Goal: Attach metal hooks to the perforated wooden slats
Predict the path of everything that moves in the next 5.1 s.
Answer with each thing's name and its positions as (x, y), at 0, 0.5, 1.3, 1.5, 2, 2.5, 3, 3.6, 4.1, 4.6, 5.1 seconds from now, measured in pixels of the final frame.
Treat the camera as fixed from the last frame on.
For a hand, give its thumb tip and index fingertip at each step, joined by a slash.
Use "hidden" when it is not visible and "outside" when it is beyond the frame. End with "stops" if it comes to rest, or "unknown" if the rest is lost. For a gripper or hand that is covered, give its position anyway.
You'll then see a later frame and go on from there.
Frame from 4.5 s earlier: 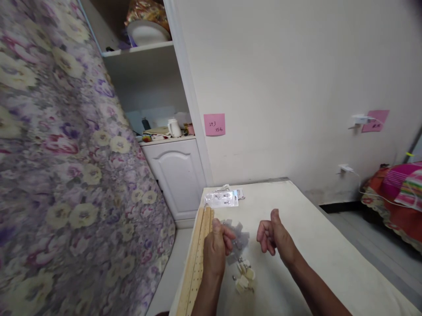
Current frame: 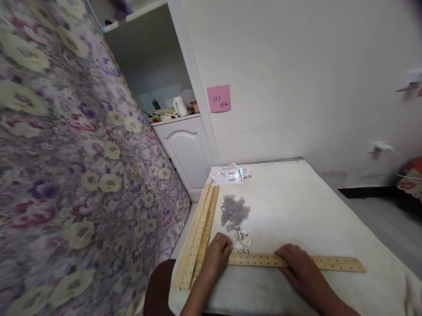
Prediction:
metal hook with white square pad: (232, 245) (221, 239) (218, 245) (218, 248) (225, 256) (230, 262) (229, 269) (225, 259) (226, 259) (227, 264) (225, 258)
left hand: (230, 247)/(231, 249) (218, 238)/(218, 242) (215, 244)/(216, 249) (216, 246)/(217, 252) (224, 257)/(226, 260) (224, 267)/(224, 254) (227, 267)/(228, 278) (221, 260)/(221, 263) (221, 259)/(223, 262) (223, 263)/(225, 263) (222, 260)/(223, 266)
right hand: (284, 266)/(275, 256) (283, 260)/(276, 252) (280, 259)/(273, 250) (280, 263)/(272, 255) (254, 257)/(252, 257) (230, 264)/(236, 262) (227, 267)/(232, 269) (226, 260)/(227, 259) (227, 259)/(226, 256) (232, 259)/(227, 258) (232, 258)/(226, 258)

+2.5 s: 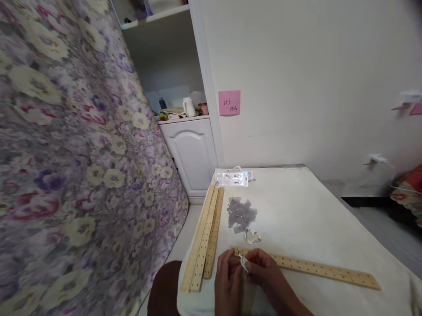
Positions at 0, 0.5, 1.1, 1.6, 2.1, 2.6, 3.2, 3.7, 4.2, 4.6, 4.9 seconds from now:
metal hook with white square pad: (243, 262) (241, 269) (234, 258) (236, 258) (237, 263) (234, 257) (232, 250) (231, 247) stops
left hand: (238, 266)/(237, 254) (240, 266)/(241, 278) (233, 260)/(233, 263) (233, 258)/(235, 262) (235, 263)/(236, 263) (234, 260)/(234, 267) (235, 258)/(233, 263) stops
right hand: (246, 263)/(250, 262) (241, 266)/(245, 269) (238, 260)/(238, 259) (240, 259)/(237, 256) (244, 259)/(238, 258) (243, 258)/(237, 259) (240, 254)/(234, 253) stops

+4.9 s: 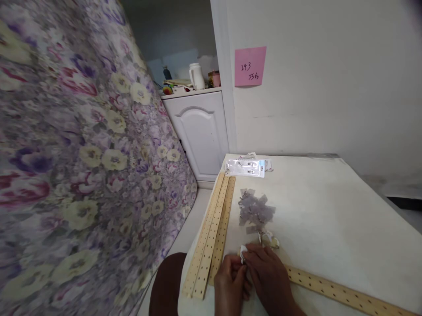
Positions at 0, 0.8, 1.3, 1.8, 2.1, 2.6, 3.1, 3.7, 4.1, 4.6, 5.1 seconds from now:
left hand: (246, 263)/(243, 268) (247, 265)/(240, 268) (240, 263)/(239, 259) (242, 260)/(245, 270) (243, 262)/(244, 272) stops
right hand: (251, 260)/(242, 258) (252, 261)/(242, 251) (252, 262)/(244, 255) (254, 260)/(245, 254) (254, 259)/(244, 255) (253, 259)/(245, 259) (252, 260)/(241, 255) (251, 265)/(240, 253) (252, 266)/(241, 254) (254, 265)/(241, 253) (250, 253)/(242, 248)

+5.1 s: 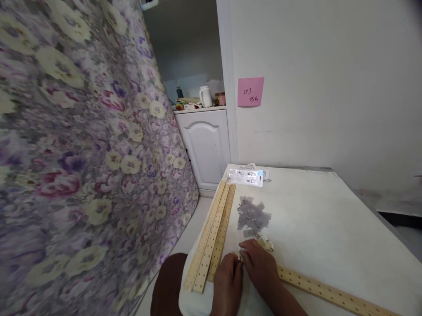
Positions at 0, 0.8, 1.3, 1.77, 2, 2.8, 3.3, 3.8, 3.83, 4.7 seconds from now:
perforated wooden slat: (314, 286) (314, 286) (314, 286) (318, 289) (318, 291) (307, 299) stops
metal hook with white square pad: (241, 253) (241, 253) (240, 253) (242, 251) (242, 252) (240, 237) stops
metal hook with white pad: hidden hidden hidden hidden hidden (264, 243) (263, 244) (261, 257) (261, 259) (258, 271)
left hand: (240, 262)/(240, 271) (239, 263)/(240, 269) (239, 264)/(239, 268) (240, 263)/(239, 259) (240, 263)/(239, 258) (240, 263)/(237, 253) (240, 261)/(236, 253) (256, 263)/(255, 254) (256, 263)/(256, 254) (254, 271)/(257, 271)
right hand: (247, 252)/(240, 248) (244, 251)/(241, 247) (247, 249)/(242, 246) (308, 292)/(302, 276) (308, 291)/(301, 283) (288, 262)/(284, 257) (270, 242)/(271, 245) (268, 263)/(264, 260) (267, 264)/(264, 262) (260, 267)/(262, 268)

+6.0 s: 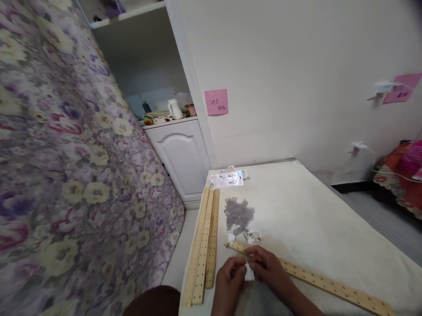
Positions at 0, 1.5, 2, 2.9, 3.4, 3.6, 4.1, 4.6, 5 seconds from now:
metal hook with white pad: (249, 272) (243, 268) (242, 269) (240, 259) (247, 248) stops
left hand: (247, 266)/(247, 267) (239, 261)/(236, 269) (240, 261)/(236, 269) (236, 255)/(235, 261) (244, 256)/(244, 261) (243, 256)/(245, 259) (245, 257)/(246, 259) (246, 257)/(248, 261) (246, 258)/(248, 262)
right hand: (250, 265)/(246, 256) (262, 232)/(256, 228) (259, 239)/(256, 238) (246, 269)/(243, 259) (252, 243)/(246, 244) (251, 242)/(245, 244) (250, 242)/(245, 245) (250, 240)/(245, 243) (251, 245)/(244, 243)

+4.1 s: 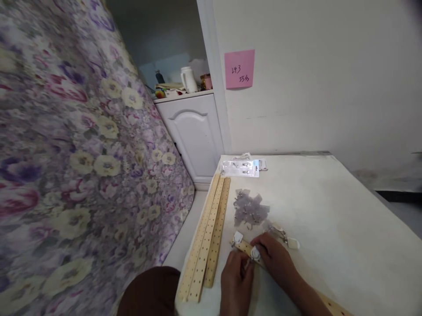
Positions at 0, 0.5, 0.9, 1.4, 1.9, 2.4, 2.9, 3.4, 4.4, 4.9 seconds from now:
metal hook with cream pad: (293, 243) (293, 243) (293, 243) (293, 243) (293, 243) (293, 243) (293, 243) (293, 243) (296, 242) (294, 252)
left hand: (251, 263)/(252, 266) (252, 264)/(254, 268) (253, 264)/(254, 270) (252, 266)/(254, 272) (252, 266)/(253, 272) (251, 269)/(253, 272) (237, 254)/(240, 240) (240, 253)/(243, 239) (236, 258)/(240, 249) (251, 275)/(255, 259)
right hand: (259, 245)/(252, 247) (259, 244)/(252, 245) (260, 250)/(252, 245) (259, 253)/(252, 247) (259, 251)/(253, 248) (260, 252)/(253, 245) (262, 246)/(257, 244) (261, 246)/(256, 245) (296, 247)/(291, 237) (297, 260)/(292, 252)

